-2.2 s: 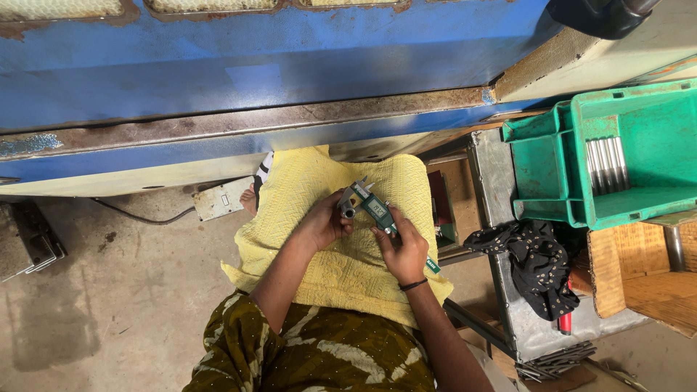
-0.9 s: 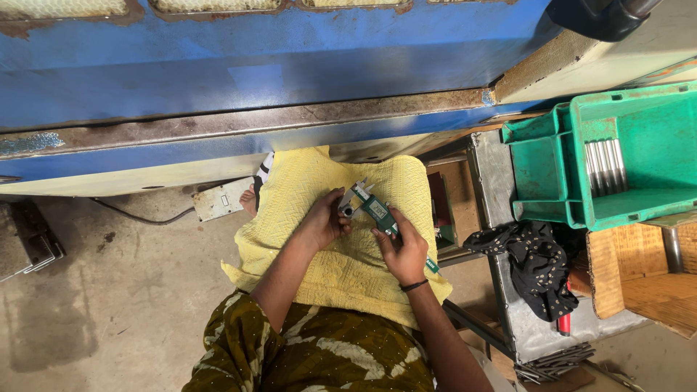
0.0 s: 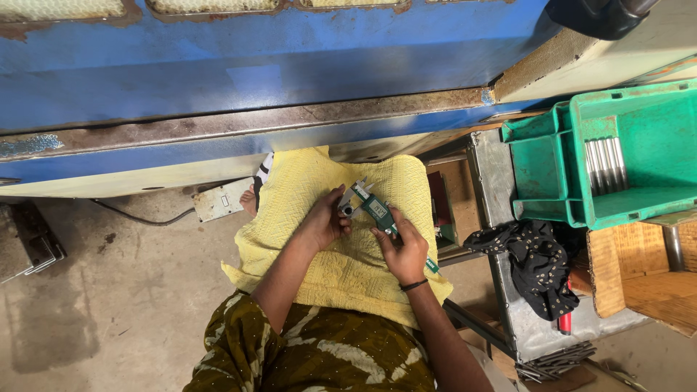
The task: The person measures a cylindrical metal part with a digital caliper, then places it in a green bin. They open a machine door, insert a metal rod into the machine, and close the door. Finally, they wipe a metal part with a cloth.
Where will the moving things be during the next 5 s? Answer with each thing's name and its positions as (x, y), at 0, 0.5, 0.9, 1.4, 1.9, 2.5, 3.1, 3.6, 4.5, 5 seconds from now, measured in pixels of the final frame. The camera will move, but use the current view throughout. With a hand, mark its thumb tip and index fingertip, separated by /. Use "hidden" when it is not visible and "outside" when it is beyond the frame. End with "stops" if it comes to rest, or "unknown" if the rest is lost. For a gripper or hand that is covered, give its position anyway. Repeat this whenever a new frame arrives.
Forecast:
green digital caliper: (380, 213) (380, 214) (381, 214) (380, 213) (380, 213) (381, 210) (382, 212) (382, 211) (389, 231) (387, 211)
hollow cylindrical metal part: (346, 210) (346, 210) (346, 211) (345, 210) (345, 211) (346, 209) (346, 211) (346, 210) (331, 203) (335, 207)
right hand: (373, 230)/(392, 206) (372, 229)/(392, 206) (376, 226)/(395, 208) (372, 228)/(393, 207) (371, 228)/(392, 206) (374, 227)/(392, 204) (375, 228)/(394, 205) (374, 227)/(394, 205) (384, 237)/(407, 220) (383, 224)/(408, 200)

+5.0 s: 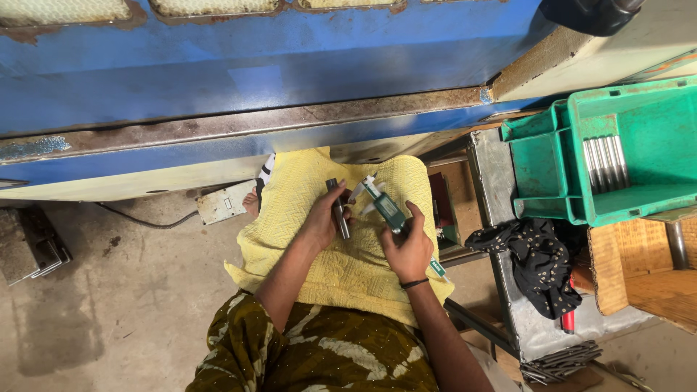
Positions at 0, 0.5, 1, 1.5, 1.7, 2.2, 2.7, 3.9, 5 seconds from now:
green digital caliper: (390, 212) (387, 210) (385, 220) (376, 216) stops
hollow cylindrical metal part: (339, 209) (339, 210) (325, 201) (335, 205) (333, 206) (333, 208) (328, 207) stops
left hand: (342, 183)/(348, 197) (349, 186)/(353, 198) (322, 173)/(331, 184) (295, 176)/(328, 198) (295, 174)/(323, 200) (299, 172)/(322, 205) (303, 172)/(316, 200) (295, 176)/(311, 205) (282, 177)/(316, 202)
right hand: (386, 225)/(411, 201) (380, 222)/(400, 208) (384, 239)/(404, 224) (375, 233)/(396, 219) (375, 234)/(396, 219) (375, 234)/(398, 215) (375, 238)/(392, 223) stops

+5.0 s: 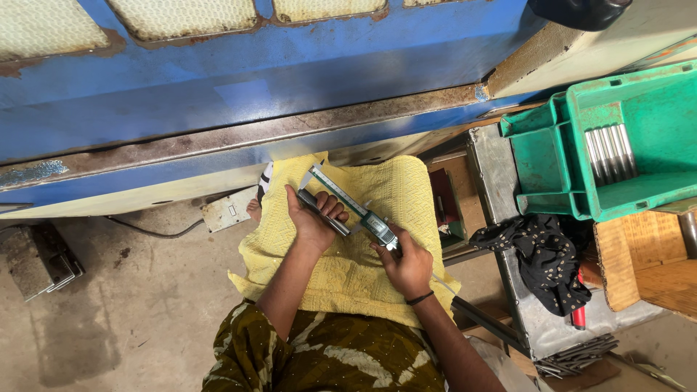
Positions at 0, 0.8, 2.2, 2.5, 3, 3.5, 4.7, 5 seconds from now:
green digital caliper: (372, 222) (372, 221) (397, 236) (392, 234) (374, 229) (391, 215) (393, 215) (385, 213)
hollow cylindrical metal part: (323, 212) (324, 214) (338, 232) (337, 234) (340, 235) (344, 211) (348, 197) (350, 200)
left hand: (281, 187)/(315, 210) (285, 186)/(313, 212) (312, 181)/(375, 213) (313, 181)/(376, 215) (324, 185)/(370, 220) (337, 197)/(347, 198) (338, 192)/(349, 195) (336, 194)/(341, 185)
right hand: (372, 245)/(391, 222) (373, 245)/(392, 223) (404, 261)/(421, 232) (396, 260)/(412, 231) (368, 251)/(387, 222) (381, 228)/(402, 211) (382, 229)/(405, 213) (379, 231)/(397, 205)

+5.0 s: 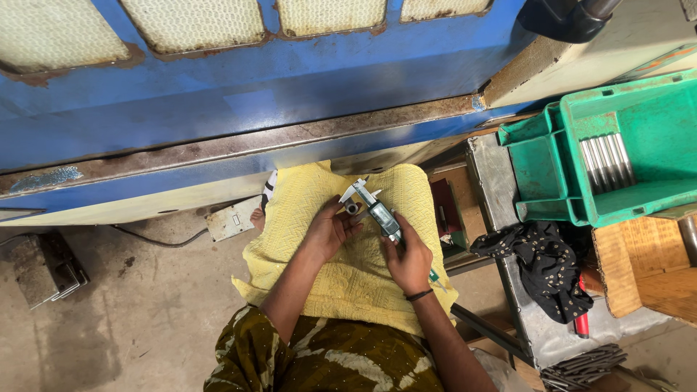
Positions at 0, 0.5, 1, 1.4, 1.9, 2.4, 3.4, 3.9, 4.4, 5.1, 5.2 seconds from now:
left hand: (338, 201)/(343, 194) (337, 203)/(350, 196) (336, 202)/(348, 195) (337, 203)/(349, 193) (339, 200)/(350, 194) (337, 202)/(349, 195) (337, 202)/(347, 194) (336, 201)/(348, 193) (354, 216)/(353, 191) (351, 212)/(349, 193) (350, 211)/(350, 193)
right hand: (380, 237)/(398, 212) (377, 236)/(396, 229) stops

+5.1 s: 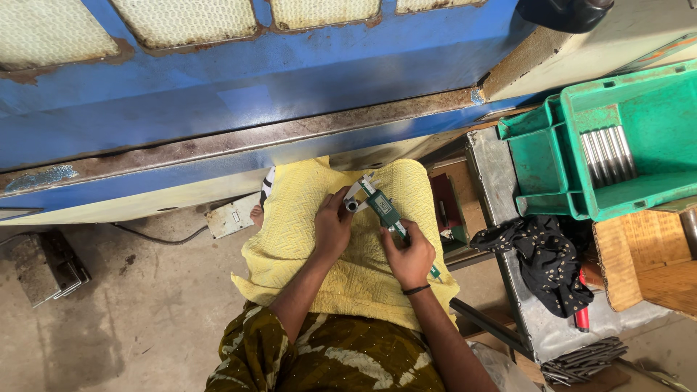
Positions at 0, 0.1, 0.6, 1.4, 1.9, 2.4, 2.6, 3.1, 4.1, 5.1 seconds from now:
green digital caliper: (386, 210) (386, 210) (387, 211) (385, 211) (384, 211) (384, 212) (385, 212) (385, 213) (388, 216) (494, 260)
hollow cylindrical metal part: (351, 206) (351, 206) (353, 207) (350, 207) (350, 208) (349, 209) (349, 209) (348, 209) (348, 209) (428, 239)
left hand: (351, 206)/(350, 187) (351, 206)/(350, 187) (351, 208)/(349, 187) (355, 207)/(353, 192) (354, 209)/(351, 191) (354, 210)/(351, 192) (354, 210)/(352, 192) (351, 208)/(350, 191) (351, 209)/(351, 192) (433, 240)/(437, 244)
right hand: (383, 230)/(401, 223) (380, 230)/(401, 223) (383, 228)/(401, 223) (384, 231)/(401, 219) (384, 230)/(402, 219) (384, 231)/(401, 220) (384, 231)/(400, 222) (384, 233)/(400, 224) (386, 234)/(400, 225) (488, 285)/(467, 291)

